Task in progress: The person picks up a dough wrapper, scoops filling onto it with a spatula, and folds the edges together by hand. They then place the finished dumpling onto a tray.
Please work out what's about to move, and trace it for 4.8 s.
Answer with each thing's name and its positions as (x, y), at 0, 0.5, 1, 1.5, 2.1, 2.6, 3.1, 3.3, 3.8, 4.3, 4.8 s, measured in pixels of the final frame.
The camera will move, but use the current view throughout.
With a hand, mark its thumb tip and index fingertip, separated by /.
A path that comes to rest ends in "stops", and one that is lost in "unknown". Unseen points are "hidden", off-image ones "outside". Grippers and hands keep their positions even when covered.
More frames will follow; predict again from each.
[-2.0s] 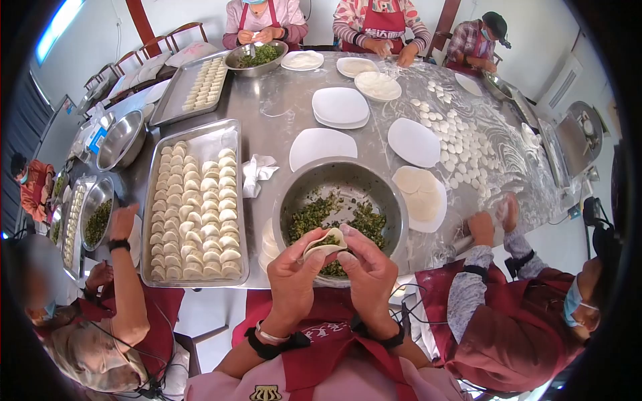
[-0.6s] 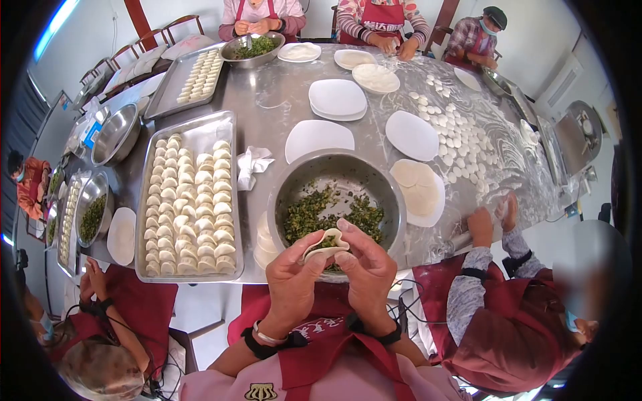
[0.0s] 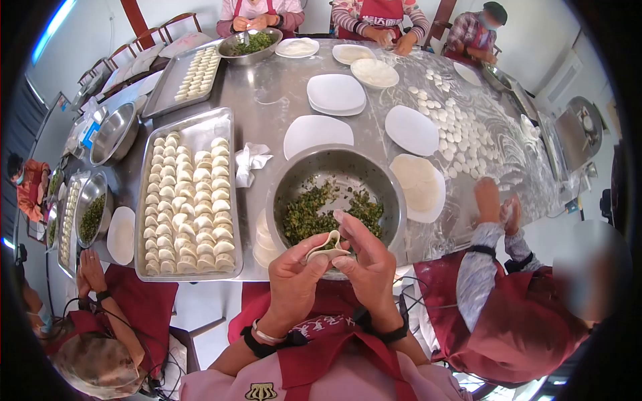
filled dumpling: (329, 248) (324, 255) (325, 254) (328, 259) (324, 263) (322, 251) (325, 256) (327, 257) (324, 260) (324, 268) (328, 268)
left hand: (324, 257)/(328, 235) (324, 260)/(326, 238) (323, 259)/(326, 240) (324, 263)/(327, 241) (321, 268)/(326, 231) (324, 261)/(325, 235) (326, 266)/(329, 237) stops
right hand: (335, 255)/(343, 219) (332, 258)/(336, 248) (333, 260)/(334, 242) (330, 263)/(332, 244) (327, 269)/(327, 246) (330, 255)/(332, 243) (335, 258)/(337, 236) (331, 263)/(331, 239) (328, 266)/(327, 250) (325, 270)/(324, 260) (327, 264)/(325, 257)

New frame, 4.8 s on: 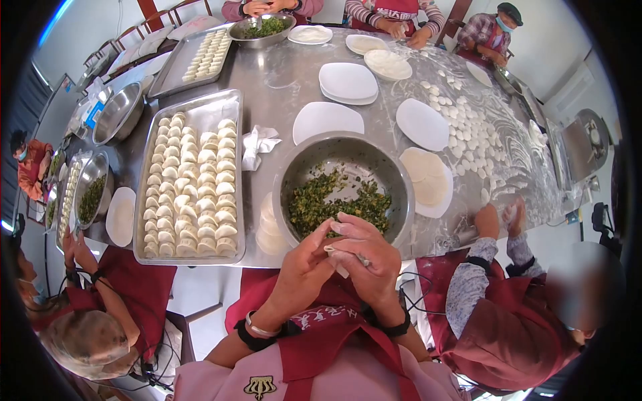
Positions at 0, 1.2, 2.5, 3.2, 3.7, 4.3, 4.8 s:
filled dumpling: (336, 258) (340, 269) (338, 259) (343, 260) (349, 270) (347, 268) (336, 251)
left hand: (336, 258)/(333, 218) (340, 270)/(337, 224) (321, 250)/(340, 232) (332, 251)/(348, 236) (337, 261)/(353, 246) (331, 254)/(354, 241) (320, 240)/(344, 227)
right hand: (336, 253)/(335, 246) (331, 266)/(333, 253) (331, 260)/(334, 223) (427, 255)/(438, 245) (397, 241)/(414, 223) (418, 224)/(419, 220) (340, 285)/(344, 242)

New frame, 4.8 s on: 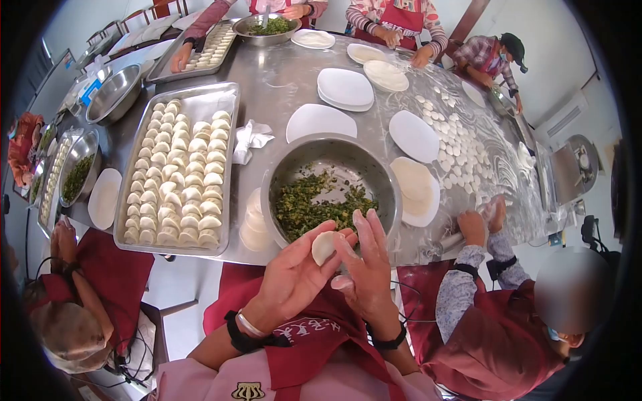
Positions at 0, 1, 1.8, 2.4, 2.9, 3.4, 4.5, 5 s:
filled dumpling: (324, 247) (336, 256) (330, 271) (321, 276) (324, 256) (326, 263) (325, 273) (324, 275)
left hand: (309, 234)/(334, 224) (323, 253)/(342, 230) (317, 257)/(341, 246) (309, 250)/(338, 249) (326, 271)/(330, 236) (323, 272)/(330, 241) (323, 275)/(333, 256) (327, 280)/(334, 262)
right hand: (327, 281)/(333, 238) (342, 255)/(348, 242) (334, 271)/(336, 258) (325, 282)/(326, 269) (327, 258)/(330, 248) (328, 259)/(330, 250) (322, 267)/(324, 257) (318, 276)/(318, 261)

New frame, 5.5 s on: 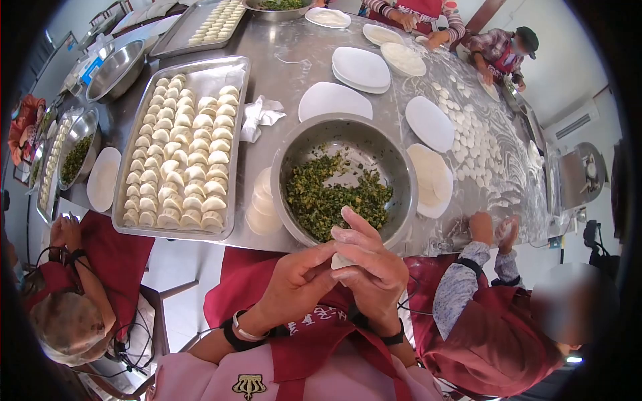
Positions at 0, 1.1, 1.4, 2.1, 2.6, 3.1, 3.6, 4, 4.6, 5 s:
filled dumpling: (341, 263) (331, 258) (335, 251) (337, 252) (334, 254) (340, 258) (340, 259) (335, 259) (334, 266) (332, 274)
left hand: (339, 272)/(348, 245) (339, 271)/(340, 230) (319, 253)/(341, 229) (318, 246)/(340, 223) (321, 248)/(342, 221) (318, 248)/(346, 231) (311, 241)/(349, 230) (310, 240)/(349, 229) (315, 243)/(351, 236) (321, 248)/(354, 244)
right hand: (330, 275)/(335, 247) (327, 265)/(329, 238) (330, 258)/(331, 228) (333, 253)/(341, 222) (340, 251)/(348, 241) (338, 257)/(342, 241) (341, 267)/(350, 238) (342, 257)/(348, 245) (337, 265)/(336, 253) (332, 278)/(331, 262)

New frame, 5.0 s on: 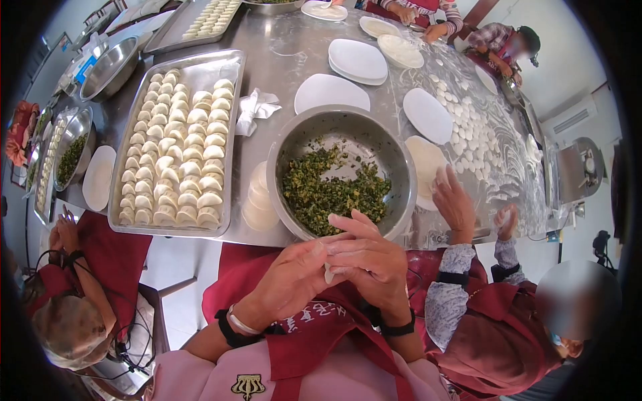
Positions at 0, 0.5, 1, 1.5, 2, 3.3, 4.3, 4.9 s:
filled dumpling: (331, 270) (334, 245) (337, 253) (338, 261) (326, 233) (170, 85) (228, 67) (229, 73)
left hand: (318, 244)/(353, 238) (313, 242)/(346, 227) (316, 241)/(348, 232) (318, 238)/(349, 242) (304, 221)/(341, 212) (170, 80)/(178, 68) (223, 74)/(229, 70) (223, 76)/(230, 71)
right hand: (330, 274)/(329, 258) (338, 247)/(339, 236) (335, 245)/(335, 235) (329, 248)/(325, 238) (321, 240)/(322, 206) (399, 229)/(396, 212) (407, 211)/(403, 201) (405, 216)/(400, 203)

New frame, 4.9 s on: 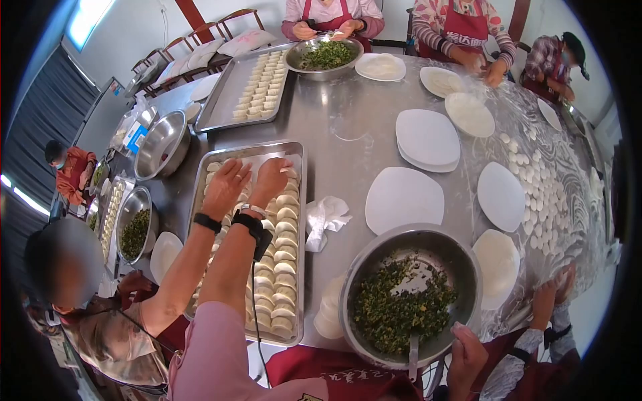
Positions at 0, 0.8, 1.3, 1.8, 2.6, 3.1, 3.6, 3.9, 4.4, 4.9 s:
filled dumpling: (289, 170) (281, 184) stops
steel bowl of green filling: (410, 296) (410, 296) (410, 296) (409, 300) (419, 309) stops
metal spatula: (413, 356) (413, 356) (413, 356) (413, 356) (413, 356) (413, 356) (413, 356) (418, 363) (421, 358) (447, 353)
round dough wrapper: hidden (324, 328) hidden hidden (336, 304) (336, 304) (336, 310) (334, 314) (314, 327) (313, 327)
left hand: (284, 173)/(290, 166) (288, 314)/(296, 295) (347, 308)/(343, 283) (349, 310)/(351, 291) (341, 313)/(336, 297) (340, 305)/(337, 296) (338, 306)/(337, 300) (334, 307)/(335, 304) (303, 325)/(312, 307) (300, 338)/(315, 323)
right hand: (459, 344)/(457, 333) (428, 366)/(427, 356) (423, 378)/(415, 369) (443, 353)/(446, 341) (449, 353)/(449, 351) (449, 354)/(448, 351) (452, 375)/(467, 362) (418, 386)/(417, 379) (414, 379)/(418, 374) (453, 372)/(455, 366)

